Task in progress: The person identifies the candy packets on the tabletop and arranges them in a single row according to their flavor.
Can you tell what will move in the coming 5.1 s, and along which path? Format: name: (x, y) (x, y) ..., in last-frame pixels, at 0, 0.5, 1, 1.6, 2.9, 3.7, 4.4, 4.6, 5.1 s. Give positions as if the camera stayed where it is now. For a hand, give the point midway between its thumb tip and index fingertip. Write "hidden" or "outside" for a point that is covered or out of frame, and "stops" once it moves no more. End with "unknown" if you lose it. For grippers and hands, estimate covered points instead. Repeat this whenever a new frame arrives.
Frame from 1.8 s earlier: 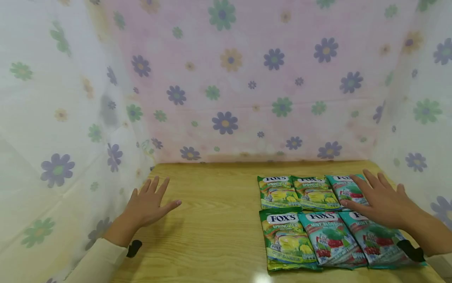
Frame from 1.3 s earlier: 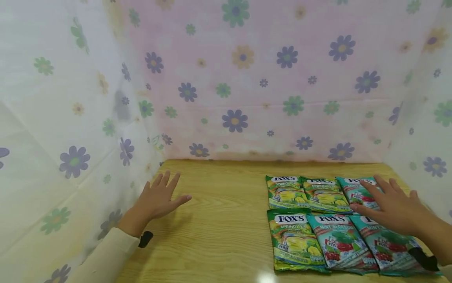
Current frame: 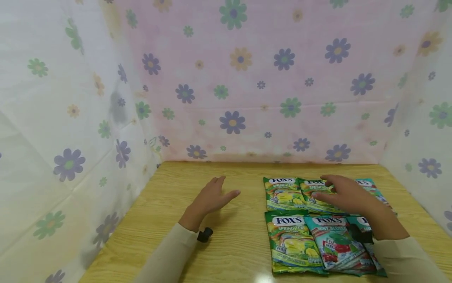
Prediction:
green and yellow Fox's candy packet: (285, 194) (285, 194) (285, 194) (285, 194) (280, 189) (258, 182) (240, 181) (235, 180) (223, 179)
left hand: (227, 183) (242, 184) (259, 188) (265, 192) (262, 186) (242, 179) (223, 176) (218, 175) (206, 172)
right hand: (311, 186) (301, 185) (299, 188) (294, 193) (287, 186) (266, 180) (248, 179) (243, 178) (231, 177)

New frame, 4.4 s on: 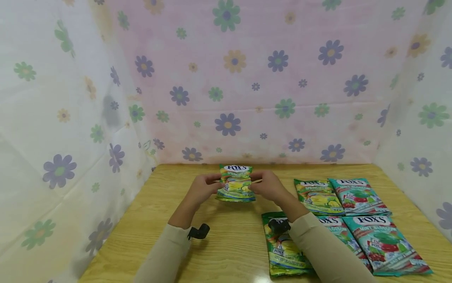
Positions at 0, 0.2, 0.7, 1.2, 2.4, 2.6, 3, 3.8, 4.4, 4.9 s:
green and yellow Fox's candy packet: (236, 183) (231, 182) (219, 181) (207, 180) (189, 183) stops
left hand: (219, 179) (215, 178) (202, 174) (190, 173) (172, 176) (172, 177) (170, 178) (168, 180) (170, 173) (188, 170)
right hand: (244, 181) (240, 180) (227, 180) (215, 180) (197, 187) (195, 189) (191, 190) (190, 192) (193, 190) (203, 183)

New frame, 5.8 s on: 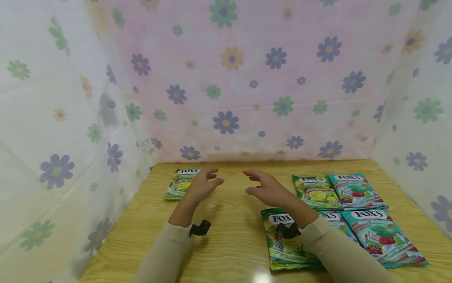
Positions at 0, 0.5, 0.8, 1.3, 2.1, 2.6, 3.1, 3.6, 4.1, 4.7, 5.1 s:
left hand: (217, 173) (236, 172) (249, 169) (270, 167) (291, 176) (294, 184) (294, 186) (291, 185) (291, 183) stops
right hand: (238, 179) (268, 169) (279, 163) (300, 160) (311, 167) (317, 173) (317, 175) (313, 174) (313, 175) (312, 171) (313, 167)

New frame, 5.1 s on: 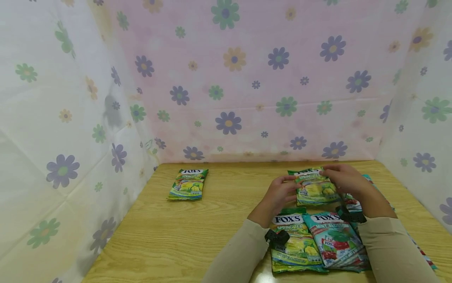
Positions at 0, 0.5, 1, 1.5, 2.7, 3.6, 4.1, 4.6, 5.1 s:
green and yellow Fox's candy packet: (314, 187) (313, 182) (309, 177) (300, 174) (270, 171) (242, 170) (229, 170) (222, 175) (218, 181)
left hand: (294, 180) (293, 177) (288, 172) (283, 169) (254, 166) (225, 164) (212, 162) (206, 164) (204, 169)
right hand: (316, 168) (316, 164) (313, 160) (306, 159) (277, 158) (248, 160) (235, 161) (228, 168) (226, 174)

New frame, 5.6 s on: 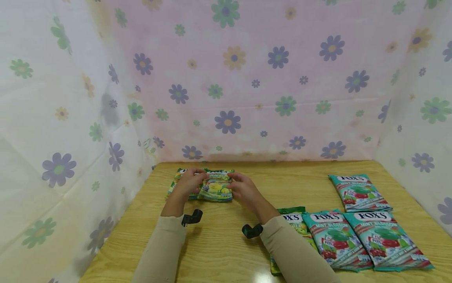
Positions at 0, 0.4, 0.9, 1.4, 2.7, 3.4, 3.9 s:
left hand: (203, 172) (206, 176) (206, 178) (205, 185) (212, 183) (233, 189) (241, 202)
right hand: (223, 179) (225, 181) (225, 184) (224, 184) (227, 179) (250, 181) (279, 190)

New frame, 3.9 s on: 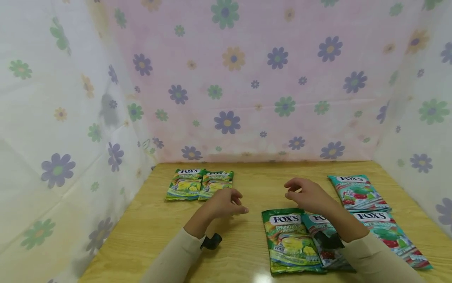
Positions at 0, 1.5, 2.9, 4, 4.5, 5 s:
green and yellow Fox's candy packet: (291, 241) (289, 241) (279, 233) (277, 226) (273, 216) (268, 204)
left hand: (241, 203) (257, 221) (255, 223) (252, 215) (249, 205) (244, 193)
right hand: (279, 191) (289, 218) (287, 217) (287, 208) (283, 199) (277, 187)

